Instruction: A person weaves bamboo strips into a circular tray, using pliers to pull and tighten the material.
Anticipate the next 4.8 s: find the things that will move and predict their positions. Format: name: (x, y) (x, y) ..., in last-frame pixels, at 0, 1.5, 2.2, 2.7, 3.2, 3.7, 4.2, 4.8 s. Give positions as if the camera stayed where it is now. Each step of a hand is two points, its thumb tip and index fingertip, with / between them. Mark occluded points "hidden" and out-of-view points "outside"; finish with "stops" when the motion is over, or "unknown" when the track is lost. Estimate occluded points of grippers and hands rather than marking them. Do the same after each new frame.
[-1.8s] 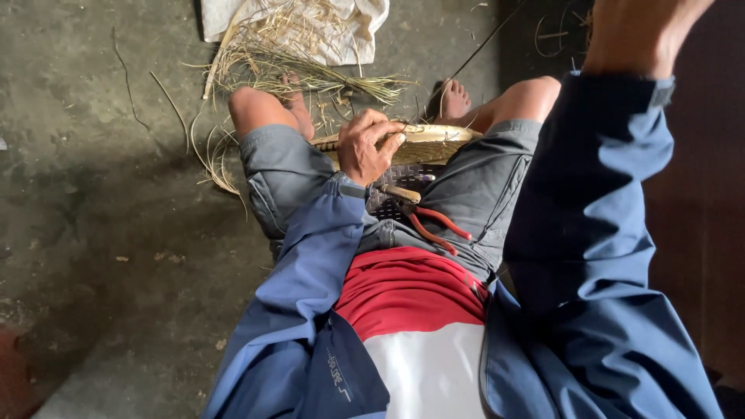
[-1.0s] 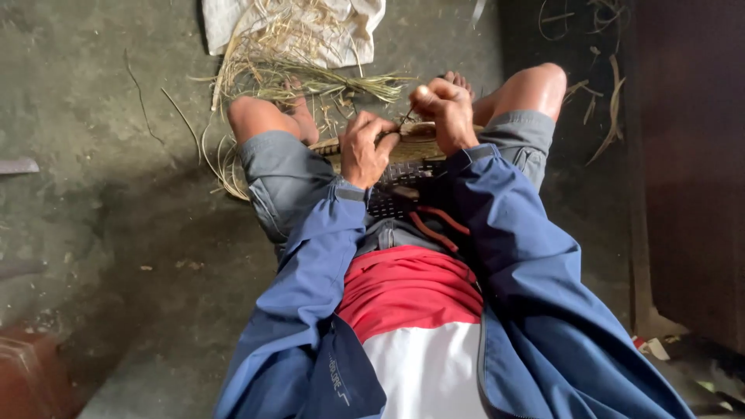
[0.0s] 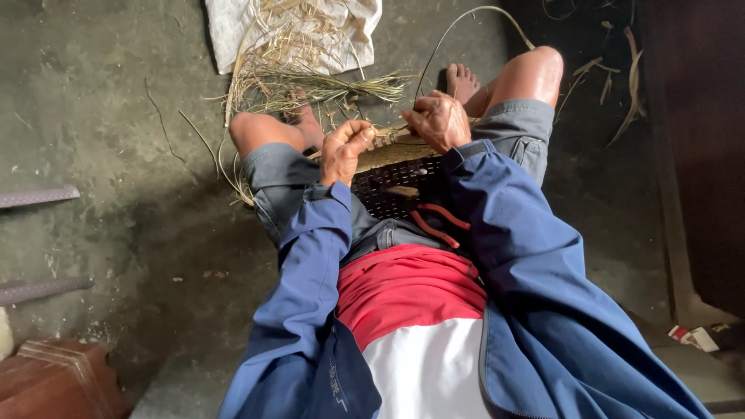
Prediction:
round woven bamboo tray: (393, 147) (391, 146) (398, 145) (399, 142) (395, 146) (398, 146) (387, 137) (354, 81)
long thin binding strip: (448, 31) (457, 62) (458, 53) (521, 40) (430, 74) (444, 71) (411, 90) hidden
left hand: (372, 130)/(373, 127) (366, 132)/(366, 134) (391, 148)/(391, 137) (382, 149)/(378, 140) (382, 150)/(380, 140) (385, 146)/(382, 139) (355, 129)/(350, 122) (307, 115)/(301, 111)
right hand: (405, 116)/(416, 117) (396, 115)/(407, 114) (396, 120)/(408, 119) (447, 73)/(445, 80) (393, 109)/(401, 122) (412, 97)/(418, 112) (430, 100)/(424, 96) (423, 108)/(418, 107)

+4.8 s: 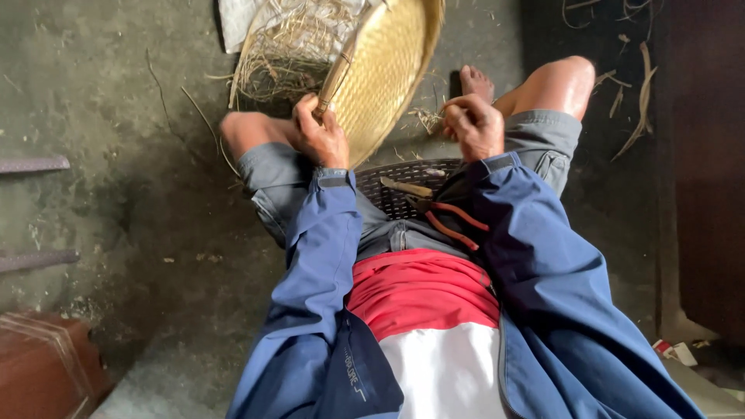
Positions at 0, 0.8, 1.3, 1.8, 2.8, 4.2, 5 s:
round woven bamboo tray: (378, 72) (362, 81) (386, 67) (398, 59) (420, 11) (427, 21) (433, 14)
small knife with wooden handle: (406, 186) (406, 186) (438, 176) (429, 154) (434, 39) (422, 93) (421, 97)
left hand: (327, 103)/(321, 99) (330, 102)/(315, 107) (373, 93)/(352, 93) (392, 81)/(367, 43) (404, 37)/(400, 27) (409, 59)/(413, 15) (417, 50)/(421, 15)
right hand: (448, 107)/(443, 105) (450, 152)/(447, 154) (395, 188)/(395, 183) (440, 140)/(416, 124) (416, 31)/(420, 30) (434, 55)/(424, 55) (433, 50)/(427, 47)

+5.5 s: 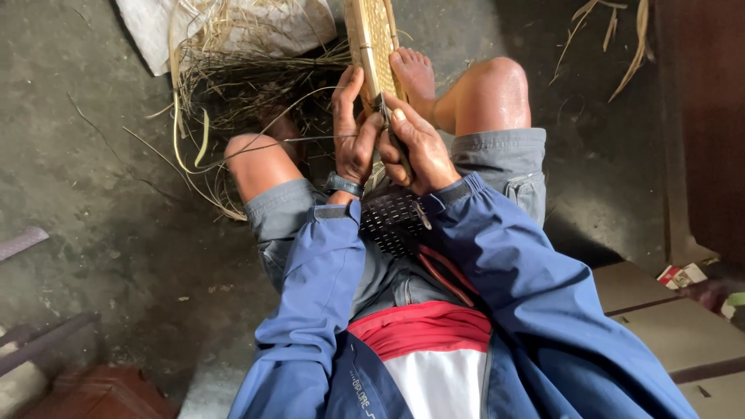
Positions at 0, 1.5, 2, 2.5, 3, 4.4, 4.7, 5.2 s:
round woven bamboo tray: (376, 64) (372, 48) (373, 47) (372, 58) (368, 64) (353, 123) (341, 154) (334, 194)
long thin binding strip: (274, 123) (273, 130) (272, 130) (263, 120) hidden (378, 53) (464, 65) (384, 164)
small knife with wooden handle: (390, 130) (379, 106) (378, 102) (404, 98) (389, 106) (422, 142) (402, 154) (421, 184)
left hand: (374, 115)/(360, 73) (378, 113)/(359, 74) (374, 111)/(354, 72) (358, 111)/(338, 72) (362, 111)/(320, 72) (314, 142)/(327, 122) (317, 162)/(338, 150) (329, 213)/(329, 206)
right hand: (396, 113)/(383, 95) (384, 90)/(368, 77) (383, 85)/(365, 70) (402, 102)/(393, 88) (378, 122)/(378, 111) (403, 119)/(408, 101) (406, 159)/(396, 140) (413, 192)/(414, 177)

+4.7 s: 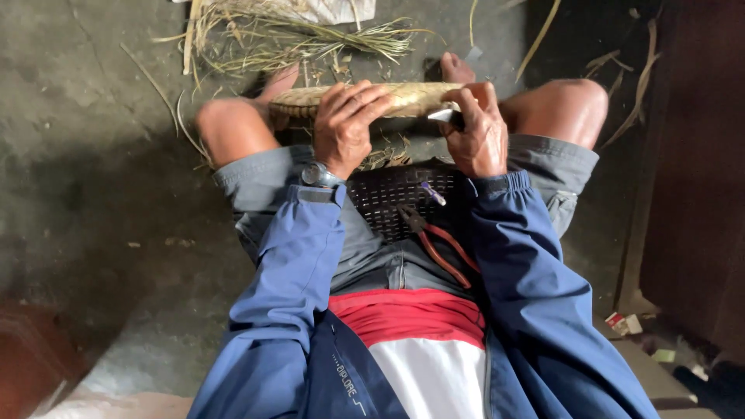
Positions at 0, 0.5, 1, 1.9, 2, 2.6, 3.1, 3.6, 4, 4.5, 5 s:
round woven bamboo tray: (390, 101) (372, 139) (371, 140) (374, 146) (377, 145) (372, 151) (362, 154) stops
long thin binding strip: (538, 41) (441, 112) (445, 113) (428, 122) (426, 123) (437, 122) (419, 133) (438, 121) (426, 126) stops
small knife with wooden handle: (448, 116) (453, 154) (450, 154) (446, 154) (452, 156) (444, 163) (393, 176) (411, 188) (403, 199) (410, 193) (407, 207)
left hand: (363, 104)/(389, 95) (368, 151)/(369, 145) (388, 159)/(392, 161) (392, 164)/(395, 164) (395, 164)/(396, 163) (392, 167)/(401, 166) (392, 173)/(398, 176) (390, 178)/(394, 178) (385, 182)/(391, 182) (389, 187)/(387, 176) (392, 190)/(389, 179)
right hand: (449, 124)/(448, 100) (442, 161)/(450, 146) (448, 165)/(452, 150) (453, 178)/(449, 159) (458, 185)/(451, 147) (435, 173)/(432, 156) (403, 169)/(422, 173) (387, 193)/(383, 188) (382, 198)/(380, 192) (389, 192)/(395, 189) (380, 206)/(380, 201)

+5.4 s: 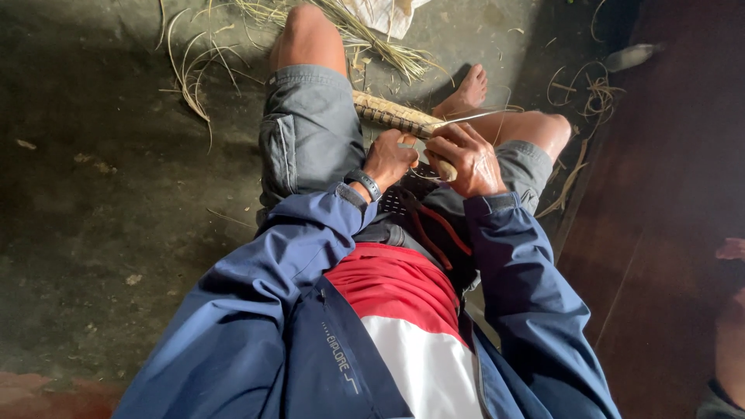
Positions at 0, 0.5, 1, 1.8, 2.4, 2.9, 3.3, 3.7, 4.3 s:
round woven bamboo tray: (398, 116) (401, 119) (401, 118) (421, 121) (431, 125) stops
small knife with wooden handle: (441, 165) (460, 164) (468, 157) (509, 152) (483, 150) (489, 150) (485, 149) (485, 149) (521, 155)
left hand: (415, 159)/(415, 151) (417, 161)/(416, 152) (419, 164)/(415, 151) (448, 150)/(433, 151) (462, 160)/(445, 157) (458, 144)/(447, 159) (456, 154)/(437, 158) (460, 154)/(442, 157) (448, 128)/(445, 153)
right hand: (425, 154)/(430, 151) (433, 156)/(438, 154) (439, 149)/(445, 148) (534, 140)/(498, 142) (485, 137)/(473, 144) (498, 134)/(479, 143) (491, 135)/(473, 143) (491, 136)/(476, 145) (531, 140)/(519, 145)

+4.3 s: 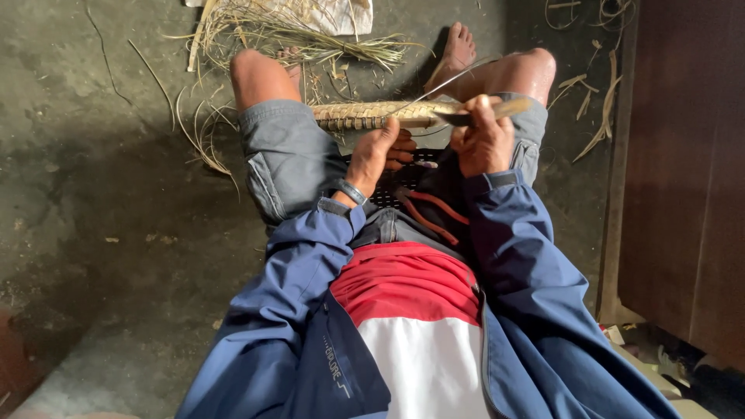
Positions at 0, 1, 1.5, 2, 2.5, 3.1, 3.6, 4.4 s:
small knife with wooden handle: (481, 113) (455, 193) (429, 156) hidden hidden (436, 163) (433, 163) (401, 194)
left hand: (392, 115)/(409, 137) (386, 136)/(383, 130) (354, 114)/(354, 101) (348, 112)/(347, 103) (348, 113)/(347, 104) (346, 113)/(348, 107) (348, 114)/(348, 107) (335, 114)/(338, 103)
right hand: (483, 94)/(476, 103) (445, 212)/(445, 167) (442, 168)/(422, 157) (391, 170)/(389, 170) (400, 185)/(396, 182) (396, 184)/(393, 178) (392, 184)/(390, 181) (415, 163)/(413, 167)

